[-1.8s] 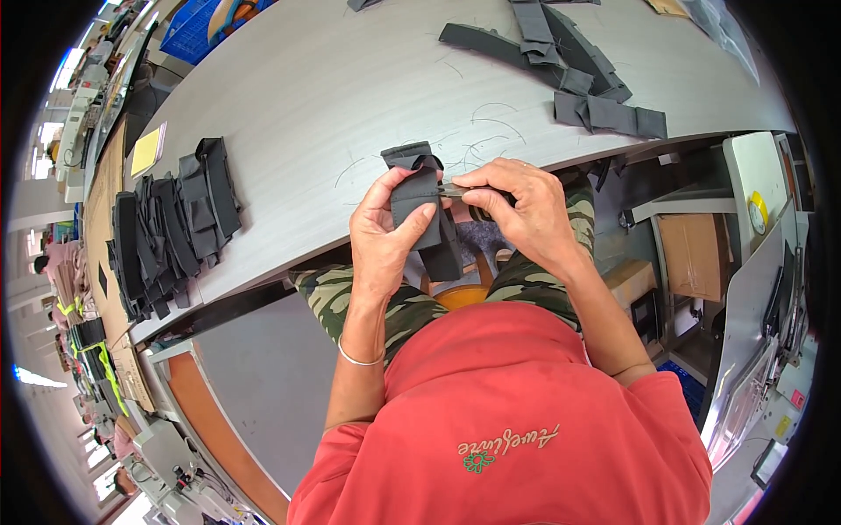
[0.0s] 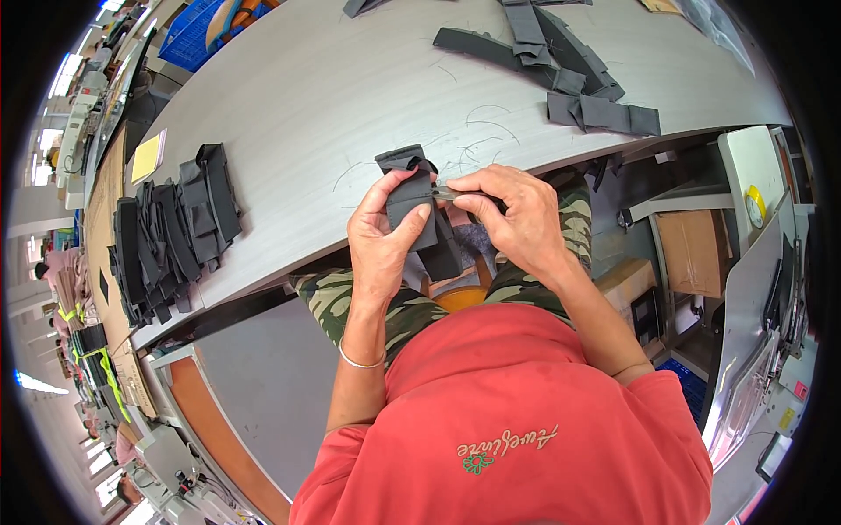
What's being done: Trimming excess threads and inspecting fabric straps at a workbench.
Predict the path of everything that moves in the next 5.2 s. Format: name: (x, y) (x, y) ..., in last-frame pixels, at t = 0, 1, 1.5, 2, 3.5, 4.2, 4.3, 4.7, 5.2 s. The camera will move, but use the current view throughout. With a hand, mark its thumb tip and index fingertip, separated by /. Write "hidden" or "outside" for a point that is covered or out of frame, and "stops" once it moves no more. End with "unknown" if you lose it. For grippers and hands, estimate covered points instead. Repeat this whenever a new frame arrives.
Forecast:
black thread snips with yellow ribbon: (464, 194) (463, 195) (479, 184) (476, 194) (489, 167) (456, 129) (458, 123) (431, 129) (414, 151)
dark gray folded fabric strap: (417, 207) (416, 210) (416, 211) (442, 257) (416, 227) (358, 201) (370, 197) (393, 180) (404, 187)
left hand: (427, 208)/(414, 170) (425, 207)/(414, 174) (426, 209)/(417, 174) (443, 253)/(441, 206) (405, 254)/(376, 222) (327, 177)/(343, 179) (343, 175)/(355, 177) (366, 159)/(383, 157) (371, 162)/(383, 191)
right hand: (462, 198)/(458, 187) (458, 200)/(452, 188) (469, 195)/(465, 174) (462, 196)/(455, 194) (452, 173)/(455, 192) (430, 144)/(432, 116) (437, 143)/(434, 110) (455, 126)/(427, 109) (444, 140)/(410, 132)

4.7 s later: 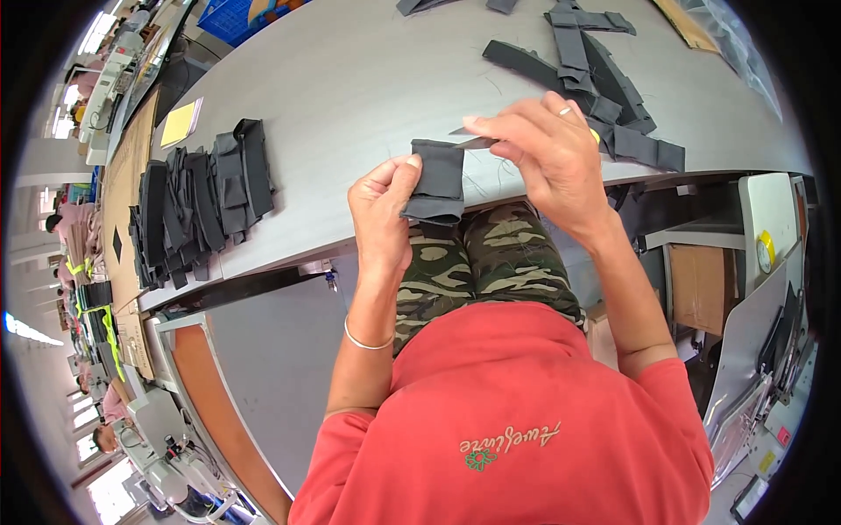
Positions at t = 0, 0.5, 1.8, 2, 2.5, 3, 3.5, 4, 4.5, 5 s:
black thread snips with yellow ribbon: (481, 140) (460, 157) (502, 140) (492, 142) (501, 136) (510, 129) (482, 180) (486, 178) (469, 189) (475, 217)
dark gray folded fabric strap: (435, 181) (445, 189) (431, 175) (432, 173) (427, 172) (438, 190) (421, 168) (423, 168) (441, 165) (434, 158)
left hand: (412, 158)/(428, 158) (417, 161)/(425, 190) (398, 150)/(419, 157) (398, 149)/(419, 155) (397, 147)/(412, 173) (421, 168)/(423, 173) (424, 191)/(410, 183) (428, 190)/(416, 184) (444, 189)/(440, 180) (425, 180)/(410, 166)
right hand: (502, 141)/(481, 121) (489, 151)/(459, 139) (504, 146)/(491, 133) (500, 147)/(487, 133) unknown

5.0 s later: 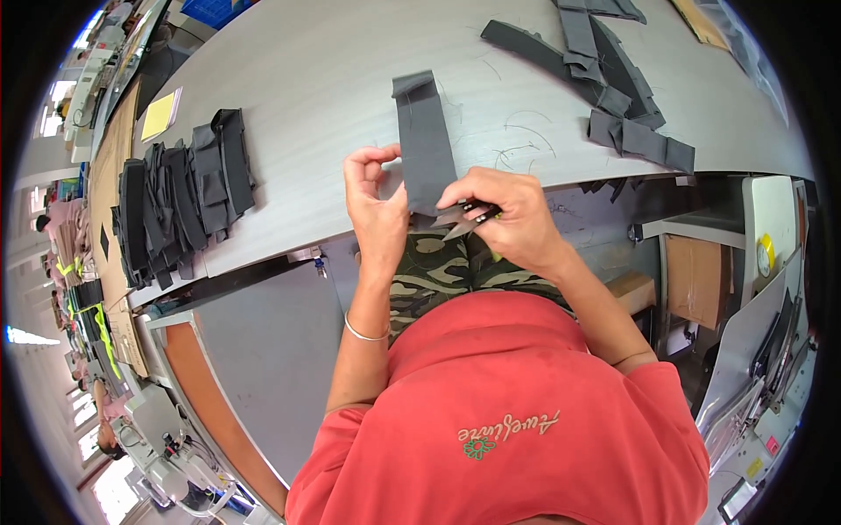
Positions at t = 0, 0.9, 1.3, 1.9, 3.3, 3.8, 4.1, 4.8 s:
black thread snips with yellow ribbon: (470, 217) (473, 156) (472, 159) (494, 140) (475, 131) (478, 131) (476, 138) (515, 171)
dark gray folded fabric strap: (426, 151) (431, 158) (435, 153) (409, 163) (433, 148) (445, 150) (437, 164) (461, 150)
left hand: (416, 174)/(399, 158) (429, 173)/(424, 161) (440, 177)/(436, 164) (413, 190)/(402, 193) (457, 169)/(406, 115) (438, 135)/(419, 113) (438, 142)/(409, 125) (478, 147)/(457, 120)
right hand: (458, 208)/(447, 196) (472, 159)/(474, 147) (467, 162)/(468, 148) (486, 150)/(485, 141) (451, 148)/(445, 116) (455, 145)/(453, 116) (461, 154)/(452, 129) (512, 179)/(499, 157)

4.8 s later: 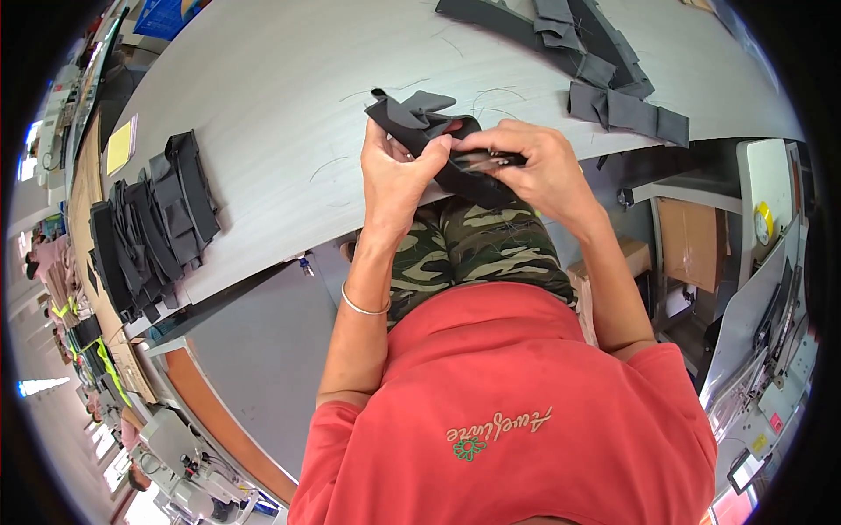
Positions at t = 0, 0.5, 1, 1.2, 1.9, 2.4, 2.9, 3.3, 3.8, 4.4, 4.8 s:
black thread snips with yellow ribbon: (490, 159) (520, 140) (497, 165) (497, 165) (487, 168) (481, 172) (497, 141) (511, 116) (420, 202) (631, 80) (543, 78)
dark gray folded fabric strap: (427, 142) (447, 144) (451, 140) (451, 140) (447, 146) (445, 145) (444, 145) (425, 155) (208, 239) (143, 218) (134, 236)
gray and black looped fabric strap: (628, 113) (628, 113) (628, 113) (628, 113) (628, 113) (628, 113) (628, 113) (628, 113) (628, 113) (628, 113) (554, 82)
left hand: (445, 137)/(419, 108) (452, 139)/(426, 112) (458, 141)/(433, 112) (457, 138)/(437, 111) (442, 151)/(430, 117) (445, 151)/(430, 119) (446, 152)/(432, 120) (401, 184)/(416, 140) (228, 248)/(209, 205) (155, 200)/(132, 196) (403, 157)/(407, 136)
right hand: (487, 167)/(471, 144) (513, 151)/(510, 127) (509, 164)/(508, 156) (506, 162)/(506, 154) (503, 168)/(490, 159) (499, 170)/(487, 164) (494, 174)/(483, 168) (497, 134)/(497, 101) (408, 217)/(389, 194) (608, 91)/(622, 68) (532, 78)/(558, 49)

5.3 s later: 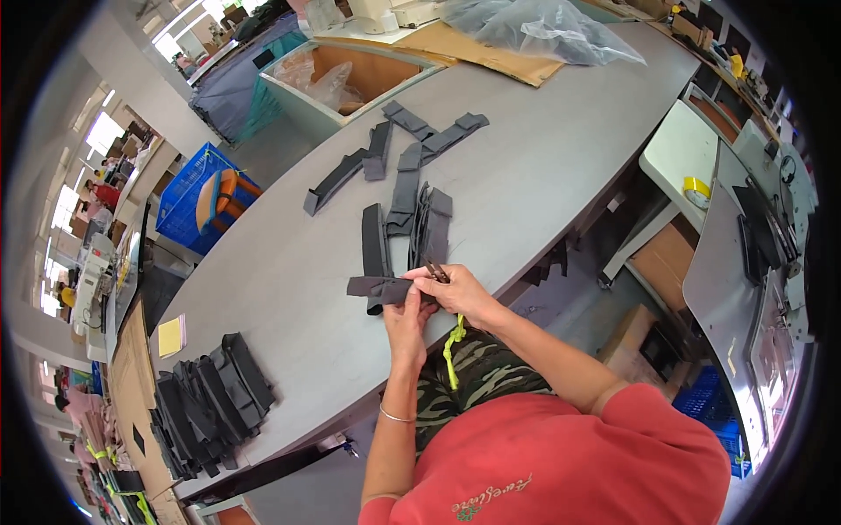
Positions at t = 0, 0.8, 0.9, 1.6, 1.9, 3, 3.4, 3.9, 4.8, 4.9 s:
black thread snips with yellow ribbon: (436, 273) (444, 290) (438, 296) (422, 308) (416, 311) (402, 329) (418, 294) (411, 267) (392, 292) (393, 299)
gray and black looped fabric strap: (388, 290) (385, 317) (384, 315) (369, 330) (367, 327) (368, 333) (343, 335) (343, 337) (364, 328) (365, 330)
left hand: (414, 288)/(413, 279) (367, 298)/(381, 290) (368, 296)/(383, 288) (353, 303)/(371, 296) (354, 302)/(371, 295) (352, 314)/(367, 308) (319, 326)/(346, 313) (328, 330)/(350, 319) (381, 327)/(363, 314) (386, 328)/(367, 315)
right hand: (417, 277)/(406, 279) (450, 293)/(439, 282) (445, 298)/(436, 290) (426, 311)/(421, 302) (422, 313)/(415, 304) (403, 324)/(401, 319) (415, 302)/(410, 294) (412, 273)/(406, 260) (381, 301)/(376, 278) (378, 306)/(372, 283)

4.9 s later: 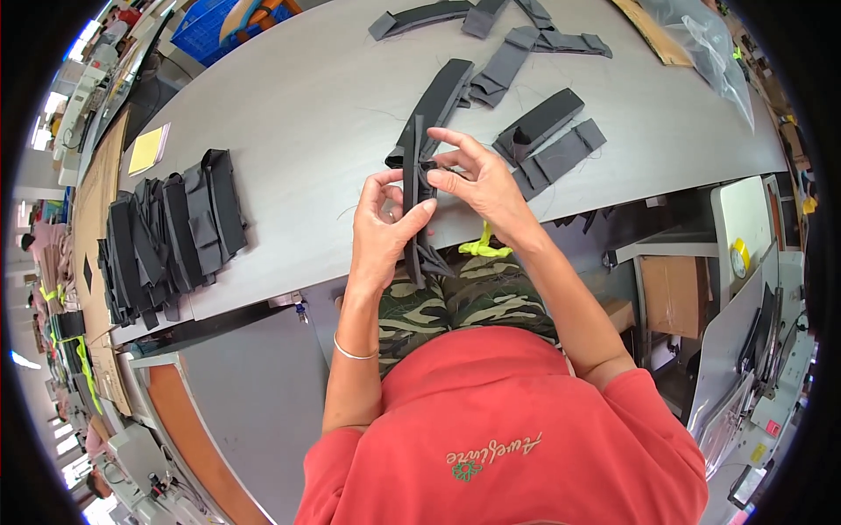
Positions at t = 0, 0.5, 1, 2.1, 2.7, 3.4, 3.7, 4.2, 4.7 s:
black thread snips with yellow ribbon: (449, 171) (477, 165) (488, 158) (486, 177) (483, 176) (478, 193) (453, 222) (472, 198) (474, 207)
gray and black looped fabric strap: (417, 194) (435, 203) (441, 202) (442, 217) (444, 217) (417, 194) (412, 189) (412, 198) (412, 198)
left hand: (427, 201)/(404, 176) (442, 217)/(417, 188) (431, 210)/(425, 180) (434, 218)/(432, 186) (435, 222)/(431, 184) (411, 208)/(397, 170) (406, 204)/(390, 166) (399, 207)/(390, 172) (397, 207)/(390, 172)
right hand: (431, 171)/(429, 142) (462, 167)/(453, 158) (474, 166)/(474, 139) (485, 181)/(474, 164) (483, 178)/(478, 166) (471, 196)/(460, 186) (455, 223)/(454, 216) (472, 210)/(467, 196) (473, 209)/(470, 195)

